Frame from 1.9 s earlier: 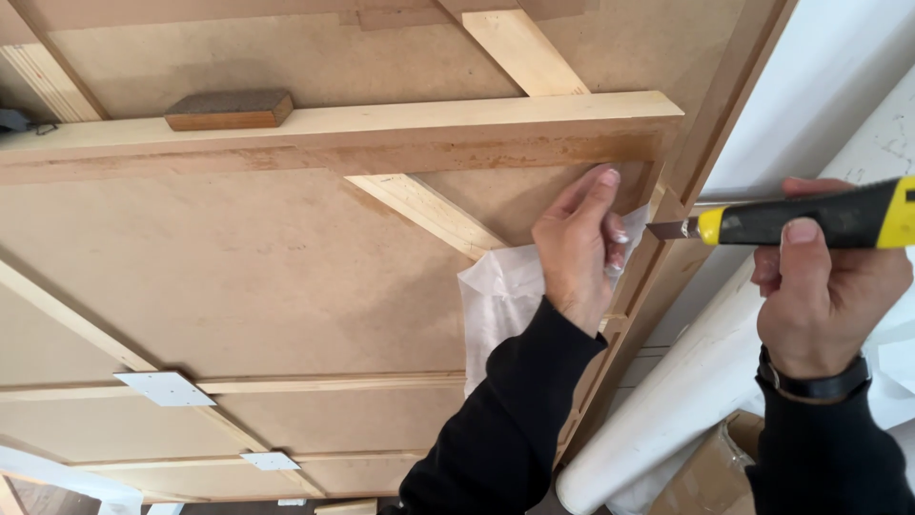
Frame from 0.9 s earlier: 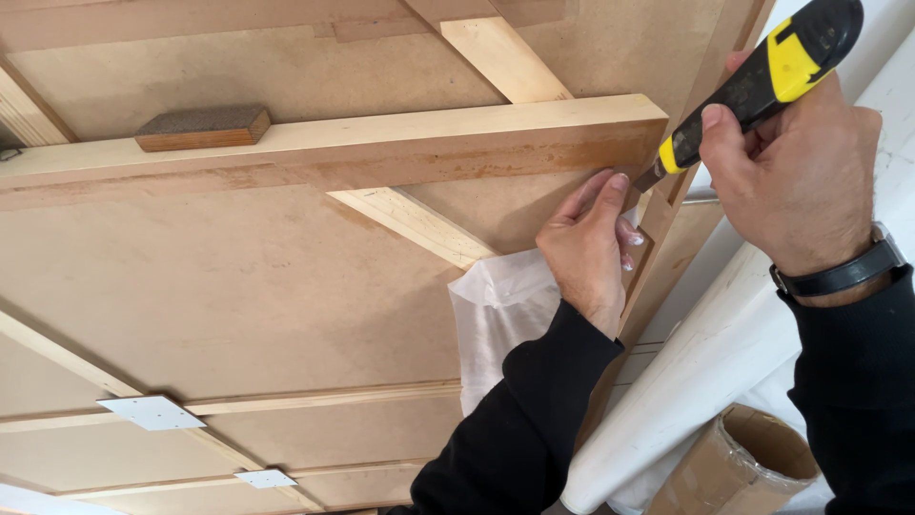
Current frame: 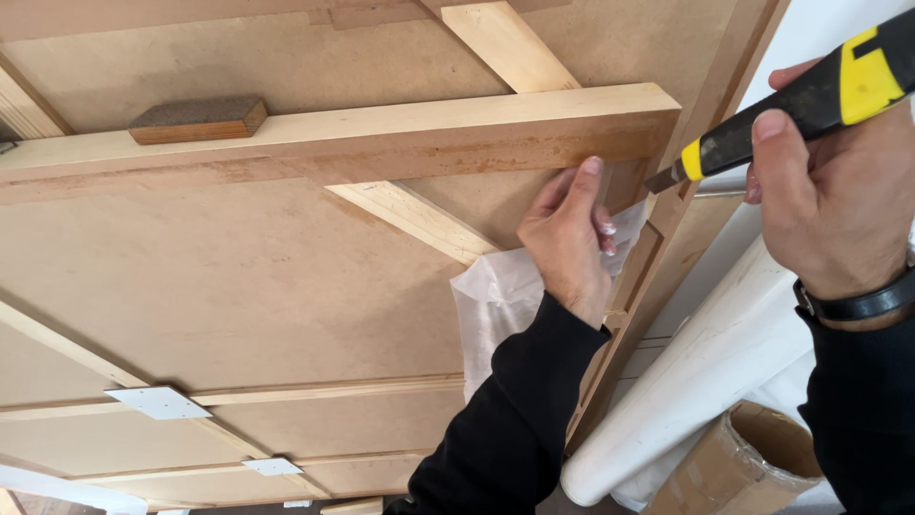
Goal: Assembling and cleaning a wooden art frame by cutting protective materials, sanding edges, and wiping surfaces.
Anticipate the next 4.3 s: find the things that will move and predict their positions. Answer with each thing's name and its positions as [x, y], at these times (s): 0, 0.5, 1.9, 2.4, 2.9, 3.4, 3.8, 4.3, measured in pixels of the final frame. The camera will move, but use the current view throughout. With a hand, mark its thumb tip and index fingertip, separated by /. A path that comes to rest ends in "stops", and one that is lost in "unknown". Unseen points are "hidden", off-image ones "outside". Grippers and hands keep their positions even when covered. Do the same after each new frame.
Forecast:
yellow and black utility knife: [801, 109] [770, 78] [708, 61] [708, 65] [633, 149] [566, 224] [518, 278] [474, 264]
left hand: [589, 170]/[591, 172] [626, 166]/[631, 181] [617, 167]/[621, 179] [619, 169]/[620, 174] [623, 170]/[620, 173] [489, 228]/[524, 246] [302, 123]/[281, 97] [407, 275]/[419, 271]
right hand: [764, 118]/[785, 77] [738, 94]/[766, 72] [712, 19]/[738, 49] [738, 1]/[752, 56] unknown

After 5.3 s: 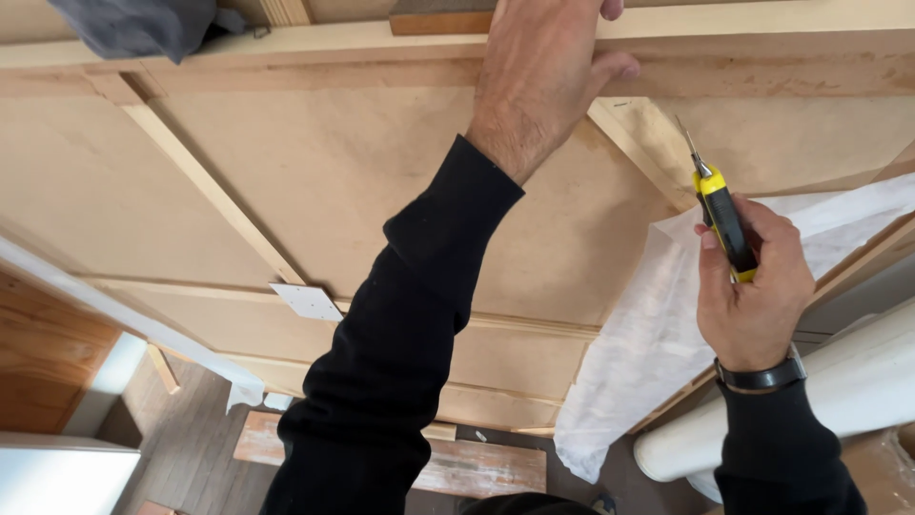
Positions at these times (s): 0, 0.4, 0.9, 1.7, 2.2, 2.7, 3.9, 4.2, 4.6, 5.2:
yellow and black utility knife: [726, 226] [719, 205] [690, 168] [686, 160] [689, 161] [694, 163] [692, 173] [689, 173] [689, 174] [842, 35]
left hand: [633, 66]/[602, 21] [630, 120]/outside [575, 72]/outside [570, 80]/outside [568, 79]/outside [570, 86]/outside [558, 77]/outside [554, 78]/outside [551, 77]/outside [557, 78]/outside
right hand: [709, 236]/[736, 204] [704, 219]/[732, 186] [685, 187]/[698, 146] [682, 178]/[698, 139] [686, 186]/[700, 142] [693, 186]/[704, 141] [693, 192]/[701, 148] [695, 195]/[702, 150] [692, 198]/[699, 154] [844, 100]/[817, 101]

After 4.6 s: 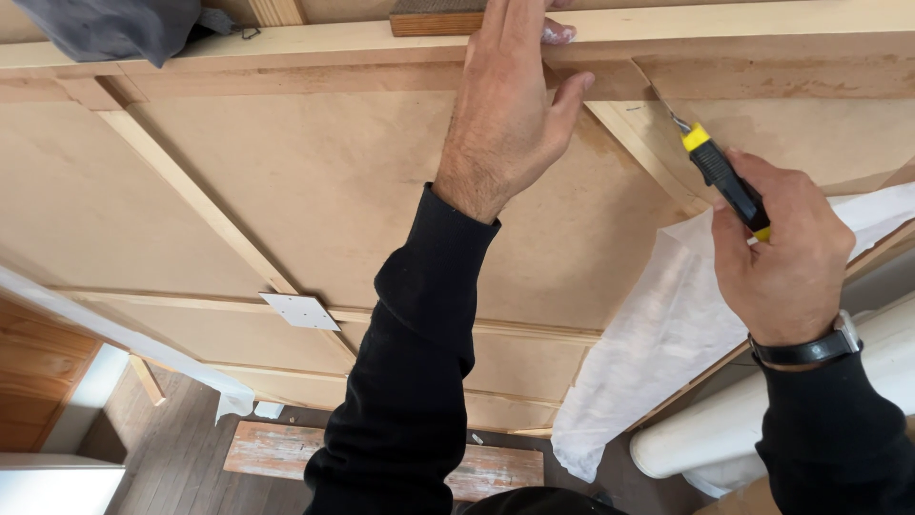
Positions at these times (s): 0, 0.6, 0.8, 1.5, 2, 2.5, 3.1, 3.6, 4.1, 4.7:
yellow and black utility knife: [728, 180] [875, 33] [853, 31] [766, 20] stops
left hand: [578, 77]/outside [589, 79]/outside [595, 73]/[573, 52] [600, 427]/[565, 454] [626, 455]/[597, 480] [648, 468]/[619, 490] [694, 478]/[666, 506] [664, 475]/[636, 507] [591, 458]/[564, 486] [536, 457]/[514, 484]
right hand: [729, 205]/[741, 160] [878, 101]/[844, 101] [801, 5]/[803, 26] [744, 68]/[747, 58] [688, 56]/[717, 63] [897, 56]/outside outside outside [910, 91]/outside [751, 56]/[766, 47]

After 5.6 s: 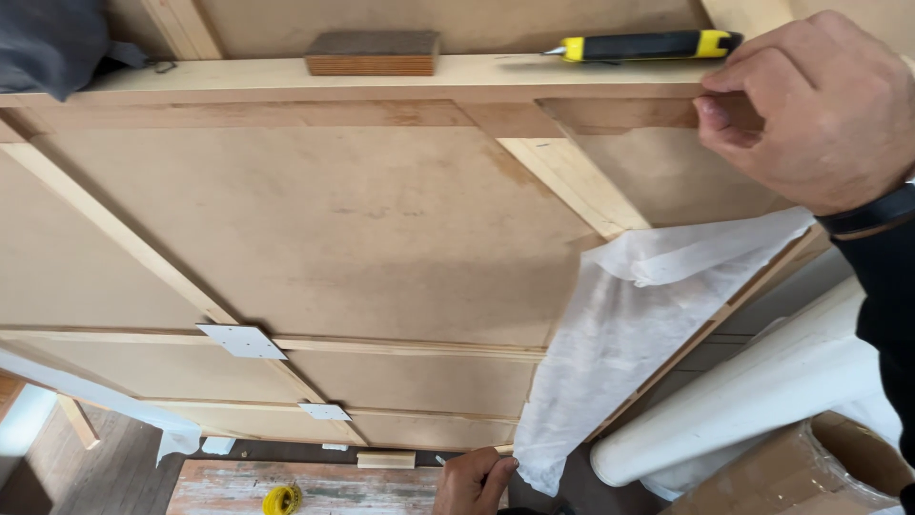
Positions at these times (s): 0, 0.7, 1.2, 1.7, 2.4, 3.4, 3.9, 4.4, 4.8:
wooden sanding block: [372, 54] [372, 54] [372, 54] [412, 37] [665, 223] [694, 100] [697, 92] [816, 96] [828, 106]
left hand: [511, 465]/[493, 490] [606, 466]/[586, 495] [480, 355]/[489, 367] [415, 73]/[398, 5] [655, 239]/[645, 180] [643, 112]/[647, 98] [653, 108]/[661, 87] [768, 102]/[771, 95] [780, 114]/[794, 105]
right hand: [714, 78]/[723, 76] [905, 106]/outside unknown

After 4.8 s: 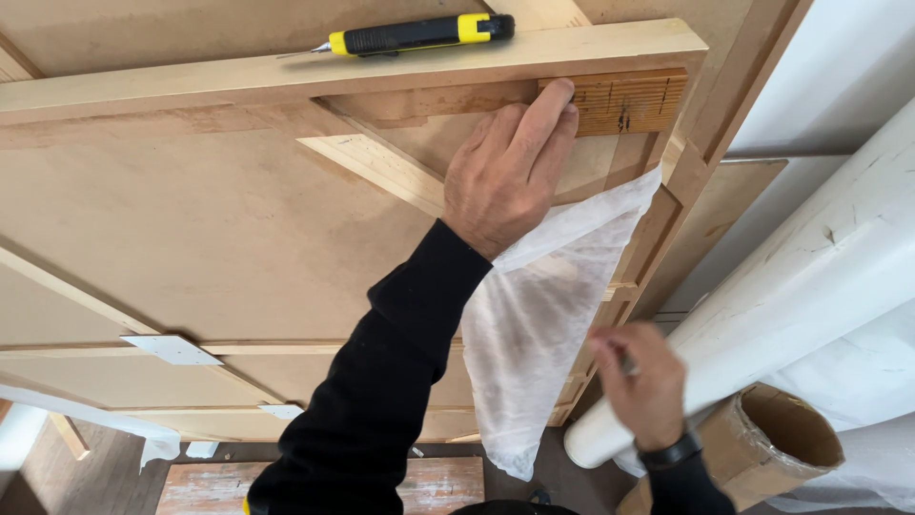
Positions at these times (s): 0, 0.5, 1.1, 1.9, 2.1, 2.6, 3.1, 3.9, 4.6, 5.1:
wooden sanding block: [618, 102] [549, 130] [451, 351] [471, 266] [530, 176] [597, 100] [604, 98] [494, 161] [455, 145] [352, 141]
left hand: [558, 114]/[565, 105] [514, 162]/[491, 163] [445, 374]/[400, 383] [436, 294]/[423, 286] [484, 202]/[478, 197] [541, 119]/[549, 109] [504, 202]/[515, 170] [348, 458]/[346, 452] [282, 471]/[283, 469] [273, 467]/[272, 465]
right hand: [591, 344]/[596, 337] [666, 183]/[692, 187] [688, 87]/[706, 94] [489, 294]/[512, 251] [554, 189]/[552, 177] [616, 107]/[622, 110] [628, 106]/[609, 99] [484, 188]/[516, 157] [458, 155]/[451, 137] [355, 145]/[341, 126]

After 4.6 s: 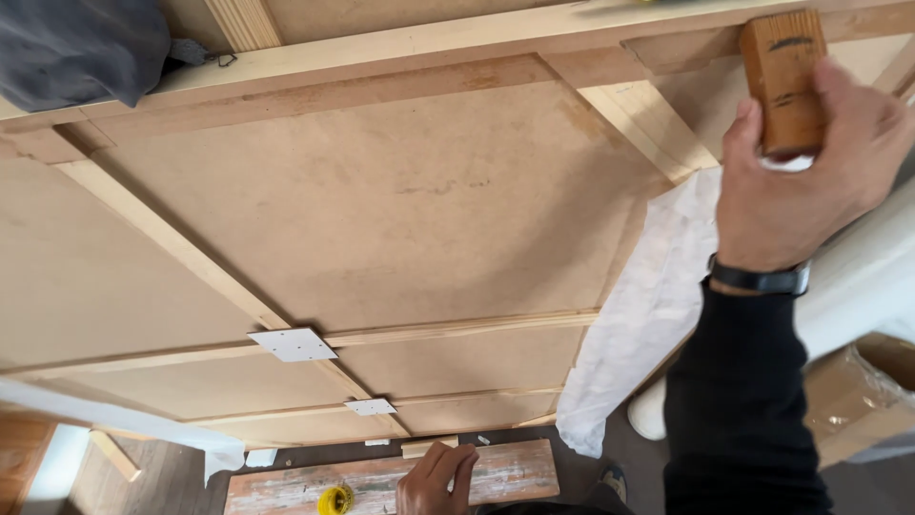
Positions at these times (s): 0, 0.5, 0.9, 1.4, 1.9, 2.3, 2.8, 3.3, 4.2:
wooden sanding block: [786, 83] [700, 83] [706, 82] [797, 138] [631, 217] outside [457, 31] stops
dark grey cloth: [83, 50] [83, 50] [83, 50] [83, 50] [83, 50] [74, 60] [520, 458] [624, 433] [687, 388]
left hand: [471, 459]/[472, 457] [454, 457]/[454, 456] [454, 457]/[454, 455] [479, 441]/[481, 439] [253, 268]/[221, 259] outside [514, 428]/[501, 420] [590, 378]/[569, 355] [696, 402]/[678, 349]
right hand: [756, 98]/[819, 68] [675, 92]/[717, 64] [690, 79]/[729, 67] [764, 155]/[824, 173] [624, 247]/[668, 212] outside [523, 453]/[478, 367] [629, 412]/[602, 388] [703, 367]/[679, 305]

